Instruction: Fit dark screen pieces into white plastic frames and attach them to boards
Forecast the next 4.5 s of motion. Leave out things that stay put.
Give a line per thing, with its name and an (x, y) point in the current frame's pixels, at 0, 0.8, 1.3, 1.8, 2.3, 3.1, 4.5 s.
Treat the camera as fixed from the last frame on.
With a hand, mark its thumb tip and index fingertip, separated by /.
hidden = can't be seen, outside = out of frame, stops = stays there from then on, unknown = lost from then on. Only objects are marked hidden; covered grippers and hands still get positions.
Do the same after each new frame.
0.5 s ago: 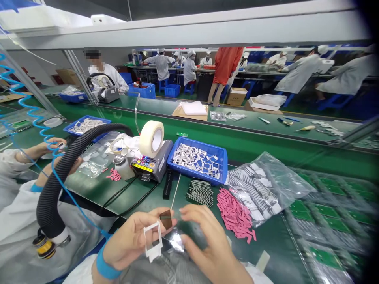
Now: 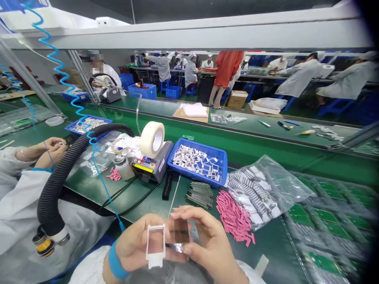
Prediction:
white plastic frame: (156, 245) (171, 271) (176, 279) (176, 271) (176, 266) (165, 245) (161, 230)
dark screen piece: (181, 230) (182, 235) (185, 236) (183, 235) (183, 230) (174, 219) (187, 212)
left hand: (151, 237)/(170, 238) outside/(185, 260) outside/(189, 271) outside/(190, 265) outside/(189, 258) (162, 243)/(177, 237) (155, 221)/(172, 213)
right hand: (182, 251)/(180, 217) (194, 228)/(193, 228) (192, 230)/(194, 218) (188, 226)/(188, 211) (187, 223)/(190, 208) (186, 229)/(187, 230) (191, 219)/(189, 208)

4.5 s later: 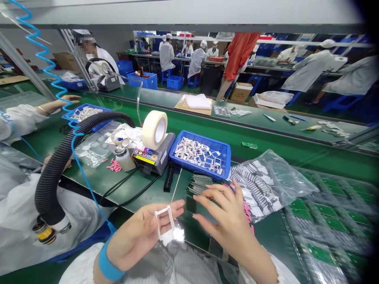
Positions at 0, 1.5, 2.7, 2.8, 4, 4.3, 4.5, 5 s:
white plastic frame: (165, 224) (166, 215) (181, 231) (184, 234) (149, 230) (166, 242) (164, 234) (175, 248)
dark screen piece: (191, 205) (166, 214) (181, 229) (184, 232) (149, 229) (166, 239) (164, 233) (171, 242)
white backing sheet: hidden hidden (239, 194) (206, 219) (162, 212) (178, 220) (186, 212) (180, 243)
left hand: (159, 215)/(176, 206) (164, 204)/(174, 207) unknown
right hand: (196, 212)/(194, 202) (237, 203)/(230, 199) (242, 195)/(236, 195) (212, 210)/(208, 199) (178, 223)/(177, 222) (185, 218)/(173, 217) (193, 218)/(189, 215) (190, 241)/(179, 247)

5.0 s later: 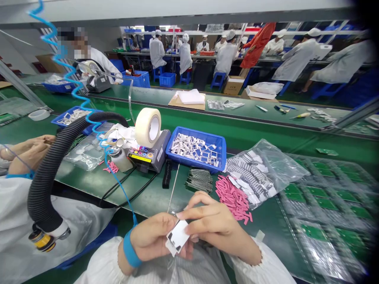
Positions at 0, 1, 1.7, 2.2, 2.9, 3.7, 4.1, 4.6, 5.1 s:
white plastic frame: (175, 240) (183, 238) (177, 227) (162, 228) (159, 207) (99, 248) (85, 240) (93, 228) (145, 201)
dark screen piece: (171, 235) hidden hidden hidden hidden (99, 247) (85, 239) (93, 227) (145, 202)
white backing sheet: (180, 234) (183, 238) (177, 227) (162, 228) (159, 207) hidden hidden hidden hidden
pink rubber strip: hidden (221, 184) (179, 214) hidden hidden hidden hidden hidden hidden
piece of clear tape: hidden hidden hidden hidden hidden (149, 168) (143, 167) (131, 182) (146, 214)
left hand: (174, 221)/(192, 239) (180, 228)/(194, 230) (175, 216)/(189, 219) (162, 220)/(170, 234) (153, 217)/(161, 203) (97, 246)/(98, 241) (84, 242)/(86, 231) (91, 230)/(92, 218) (141, 201)/(150, 194)
right hand: (189, 232)/(178, 238) (221, 187)/(220, 191) (187, 211)/(186, 217) (165, 216)/(158, 212) (150, 212)/(155, 204) (148, 168)/(153, 173) (144, 164)/(149, 169) (131, 179)/(138, 184) (142, 212)/(146, 221)

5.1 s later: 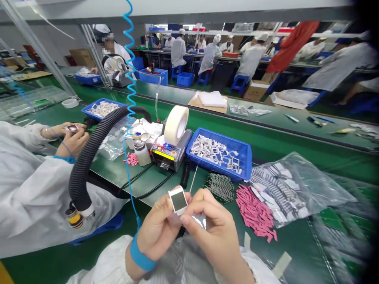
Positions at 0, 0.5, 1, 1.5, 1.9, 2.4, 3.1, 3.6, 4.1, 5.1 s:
white plastic frame: (178, 200) (183, 200) (184, 200) (177, 191) (224, 237) (217, 232) (210, 226) (199, 224) (186, 226) hidden
dark screen piece: (179, 201) (184, 201) (185, 201) (178, 191) hidden hidden hidden hidden hidden hidden
white backing sheet: hidden hidden hidden hidden (224, 237) (217, 232) (210, 226) hidden hidden hidden
pink rubber strip: hidden hidden hidden hidden hidden (217, 243) (211, 237) hidden hidden hidden
piece of clear tape: (183, 214) (188, 207) (188, 203) hidden hidden hidden hidden hidden hidden hidden
green circuit board: hidden hidden hidden hidden outside (378, 276) (271, 233) (203, 212) (205, 217) (213, 189)
left hand: (176, 199)/(182, 194) (181, 199)/(187, 191) (182, 199)/(186, 190) (174, 193)/(180, 188) (220, 228)/(223, 223) (220, 227)/(221, 217) (209, 214)/(215, 213) (193, 211)/(198, 217) (190, 208)/(199, 221) (201, 200)/(201, 187)
right hand: (179, 211)/(182, 221) (189, 198)/(190, 207) (191, 194)/(193, 204) (172, 250)/(174, 205) (227, 237)/(223, 235) (377, 279)/(352, 261) (262, 212)/(253, 194) (197, 197)/(195, 190) (198, 203)/(195, 195) (219, 199)/(220, 194)

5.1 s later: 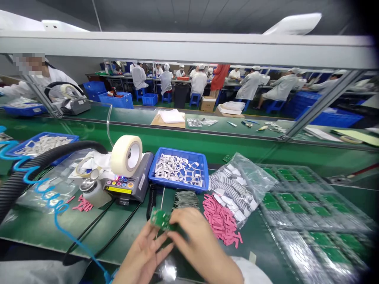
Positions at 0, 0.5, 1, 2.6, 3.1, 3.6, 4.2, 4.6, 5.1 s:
green circuit board: (160, 220) (206, 156) (211, 158) hidden hidden hidden hidden hidden hidden
handful of white plastic frames: hidden hidden (175, 167) (166, 231) (177, 233) stops
clear bag of white sheets: (240, 185) (240, 185) (240, 185) (240, 185) (236, 186) (233, 189) (235, 187) (237, 188) (238, 191)
right hand: (174, 225)/(173, 220) (203, 154)/(204, 153) (172, 182)/(166, 162) (173, 252)/(163, 233) (235, 173)/(237, 168) (244, 166)/(247, 170) (246, 159)/(248, 164) (249, 161)/(252, 165) (244, 175)/(247, 174)

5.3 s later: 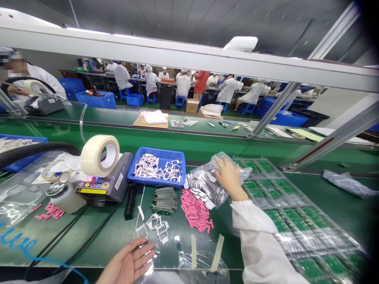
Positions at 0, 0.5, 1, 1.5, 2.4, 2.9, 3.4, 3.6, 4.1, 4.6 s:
white plastic frame: (141, 213) (141, 213) (141, 213) (141, 213) (145, 200) (113, 248) (93, 263) (87, 266) outside outside
dark screen piece: hidden hidden hidden hidden hidden hidden hidden (138, 194) (130, 195) outside
left hand: (144, 244)/(146, 236) (132, 266)/(145, 238) (134, 267)/(151, 241) (118, 255)/(128, 243) (104, 253)/(115, 251) (98, 246)/(103, 249) (82, 258)/(90, 257) (79, 262)/(83, 261) outside outside
right hand: (212, 167)/(212, 164) (150, 240)/outside (126, 254)/outside (142, 226)/(146, 233) (140, 206)/(143, 213) (109, 236)/(113, 249) (136, 194)/(139, 188) (136, 197)/(141, 193) (129, 201)/(128, 191) outside

